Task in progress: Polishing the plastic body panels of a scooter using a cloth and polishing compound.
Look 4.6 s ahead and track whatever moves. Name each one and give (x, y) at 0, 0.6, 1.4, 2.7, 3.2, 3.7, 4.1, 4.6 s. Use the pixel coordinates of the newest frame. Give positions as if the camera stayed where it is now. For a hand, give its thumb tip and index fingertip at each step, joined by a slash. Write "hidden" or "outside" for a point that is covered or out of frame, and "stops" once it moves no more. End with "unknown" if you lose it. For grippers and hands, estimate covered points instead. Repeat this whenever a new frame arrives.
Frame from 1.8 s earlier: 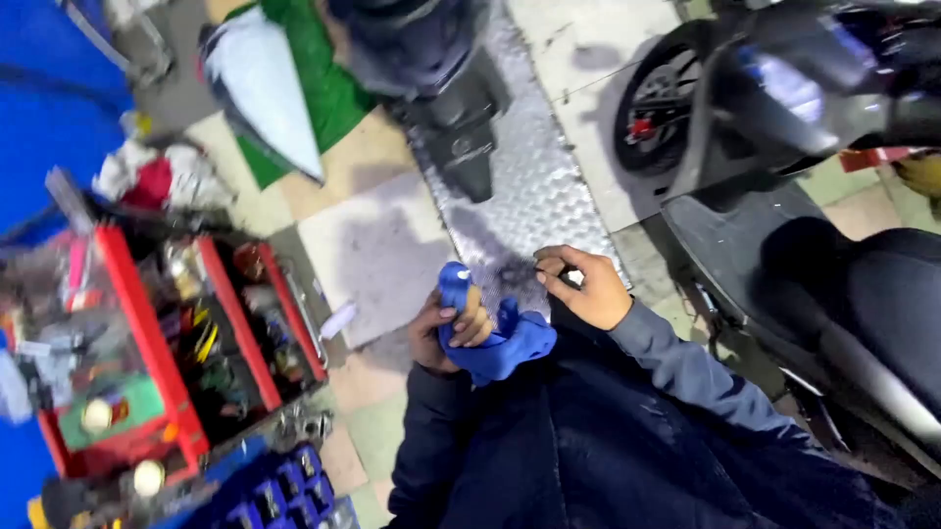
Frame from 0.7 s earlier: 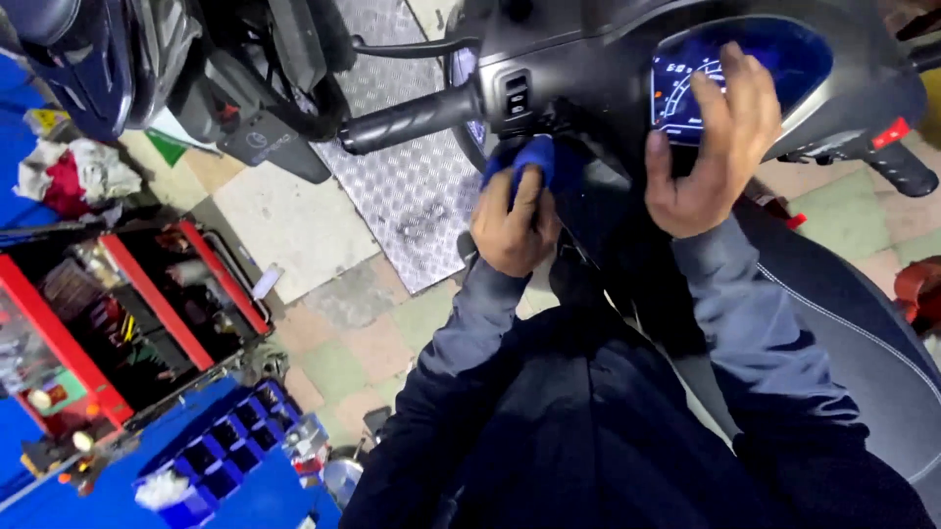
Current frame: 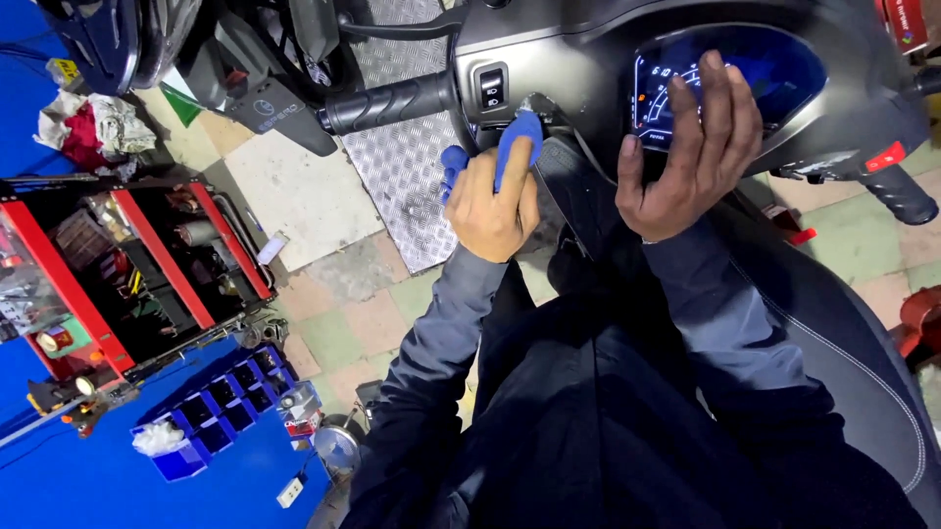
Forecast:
blue polishing cloth: (510, 144) (515, 145) (529, 128) (531, 148) (523, 155) (530, 186) (549, 267) (532, 277)
left hand: (515, 164)/(525, 140) (531, 165)/(536, 137) (526, 151)/(545, 115) (535, 167)/(552, 150) (524, 175)/(538, 160) (534, 213)/(539, 168) (535, 248)/(551, 239) (522, 264)/(531, 253)
right hand: (632, 143)/(677, 78) (633, 141)/(677, 80) (639, 140)/(683, 74) (634, 137)/(679, 76) (636, 139)/(682, 80) (614, 198)/(644, 158) (568, 252)/(553, 216) (563, 269)/(543, 241)

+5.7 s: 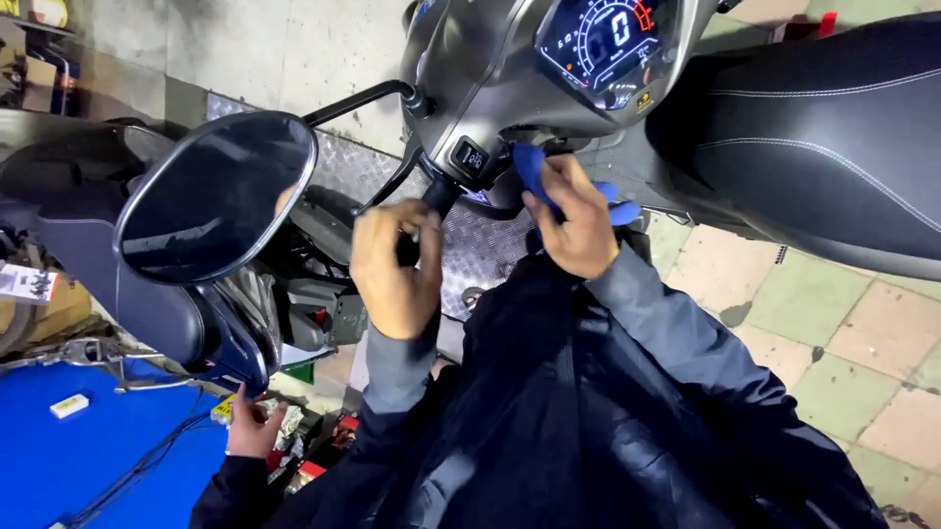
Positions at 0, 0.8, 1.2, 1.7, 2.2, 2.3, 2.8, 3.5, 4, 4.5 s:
blue polishing cloth: (547, 179) (526, 173) (539, 177) (522, 197) (533, 186) (539, 180) (525, 185) (512, 179) (519, 172) (516, 187)
grey scooter handlebar with dashboard and mirror: (559, 51) (550, 54) (558, 41) (568, 30) (568, 30) (568, 30) (557, 38) stops
left hand: (432, 212)/(427, 227) (414, 193)/(409, 206) (413, 198)/(403, 196) (104, 209)/(85, 228) outside (89, 236)/(79, 231) (440, 244)/(410, 192) (440, 234)/(418, 186) stops
right hand: (529, 192)/(527, 174) (526, 184)/(536, 177) (522, 183)/(532, 173) (521, 179)/(537, 125) (531, 163)/(561, 117) (539, 167)/(578, 126) (519, 190)/(534, 156) (513, 191)/(514, 172) (513, 183)/(520, 150) (511, 207)/(526, 171)

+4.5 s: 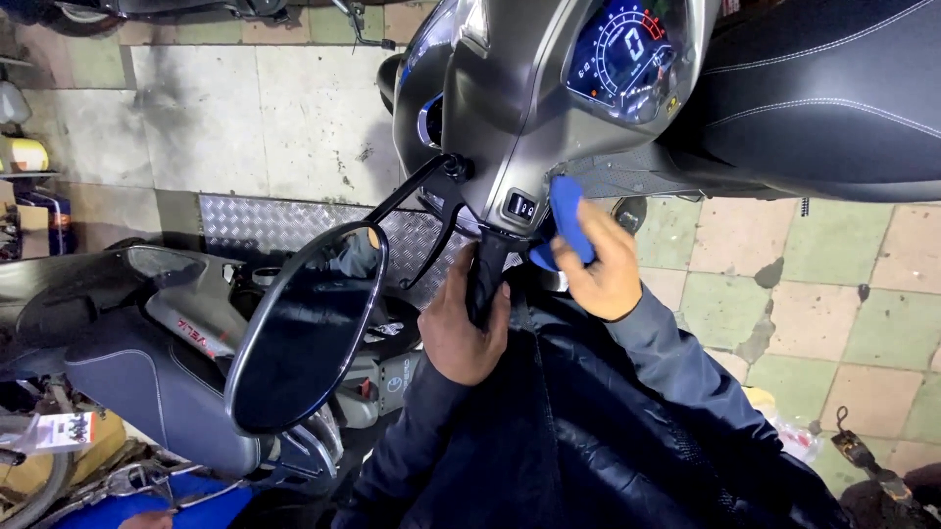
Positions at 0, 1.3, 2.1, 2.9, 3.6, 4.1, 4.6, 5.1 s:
blue polishing cloth: (563, 217) (571, 218) (587, 194) (561, 216) (562, 224) (572, 218) (616, 275) (592, 415)
left hand: (501, 282)/(471, 240) (502, 285)/(471, 243) (504, 285)/(471, 242) (504, 284)/(472, 243) (502, 282)/(471, 241) (506, 283)/(473, 243) (501, 281)/(469, 252) (519, 445)/(499, 435)
right hand: (561, 237)/(570, 199) (563, 233)/(567, 210) (579, 211)/(575, 188) (553, 234)/(566, 201) (553, 241)/(569, 200) (564, 240)/(572, 211) (601, 276)/(615, 245) (594, 421)/(601, 404)

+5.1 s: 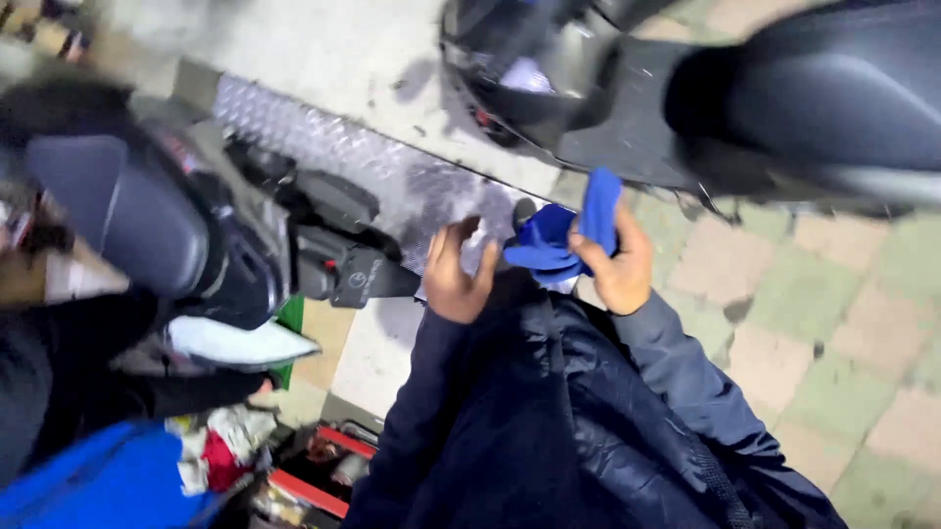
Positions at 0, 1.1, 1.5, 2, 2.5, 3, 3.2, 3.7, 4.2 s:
blue polishing cloth: (573, 232) (622, 2) outside outside outside outside outside (690, 131) (696, 128)
left hand: (494, 242)/(478, 222) (533, 40)/outside (536, 31)/outside (538, 34)/outside (537, 39)/outside (536, 47)/(520, 18) (536, 56)/(512, 23) (552, 73)/(527, 76) (592, 153)/(562, 124)
right hand: (574, 237)/(585, 224) (624, 6)/outside (614, 7)/outside outside outside outside outside (692, 102)/(699, 61) (702, 102)/(714, 56)

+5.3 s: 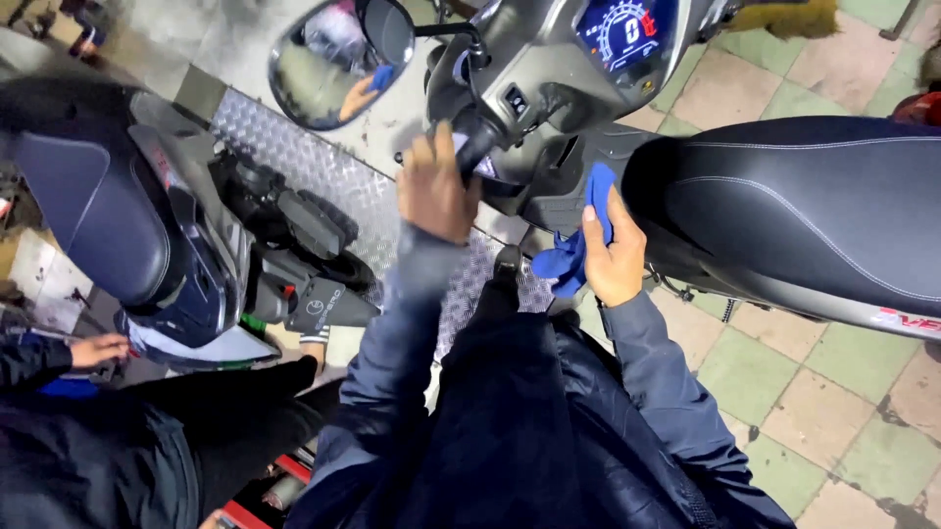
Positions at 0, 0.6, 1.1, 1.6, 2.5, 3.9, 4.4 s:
blue polishing cloth: (584, 228) (599, 201) (565, 110) (575, 109) (570, 106) (556, 128) (560, 126)
left hand: (485, 174)/(463, 131) (490, 143)/(471, 115) (466, 183)/(453, 146) (468, 179)/(457, 148) (468, 167)/(459, 142) stops
right hand: (589, 208)/(606, 178) (601, 186)/(606, 157) (562, 130)/(572, 98) (567, 130)/(573, 99) (562, 125)/(565, 97) (540, 143)/(537, 133) (546, 139)/(540, 133)

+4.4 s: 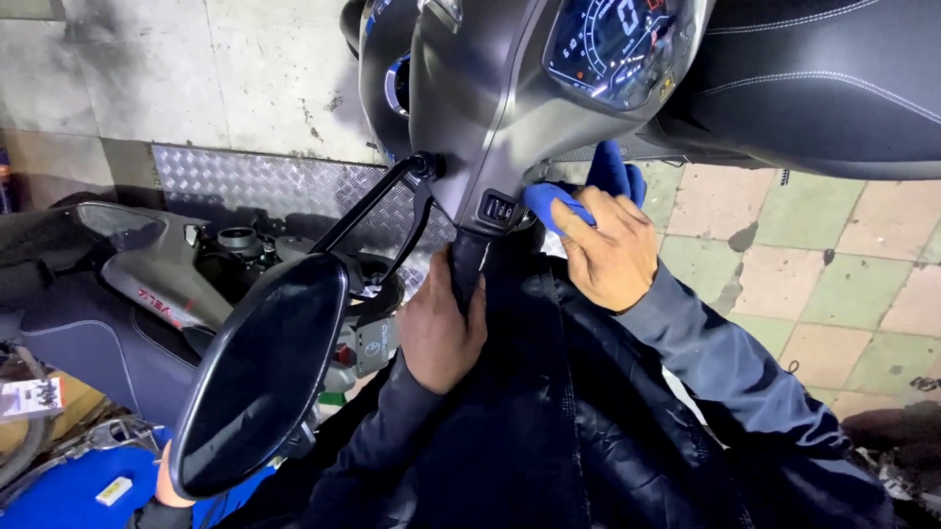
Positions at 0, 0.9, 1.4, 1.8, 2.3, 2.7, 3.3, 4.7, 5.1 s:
blue polishing cloth: (573, 197) (582, 187) (582, 180) (576, 183) (579, 184) (573, 184) (579, 188) (536, 222) (536, 224)
right hand: (563, 227)/(550, 211) (568, 220)/(553, 203) (573, 214)/(563, 192) (573, 218)/(560, 193) (577, 219)/(566, 194) (572, 213)/(560, 187) (570, 219)/(559, 196) (525, 246)/(534, 219) (531, 242)/(535, 213)

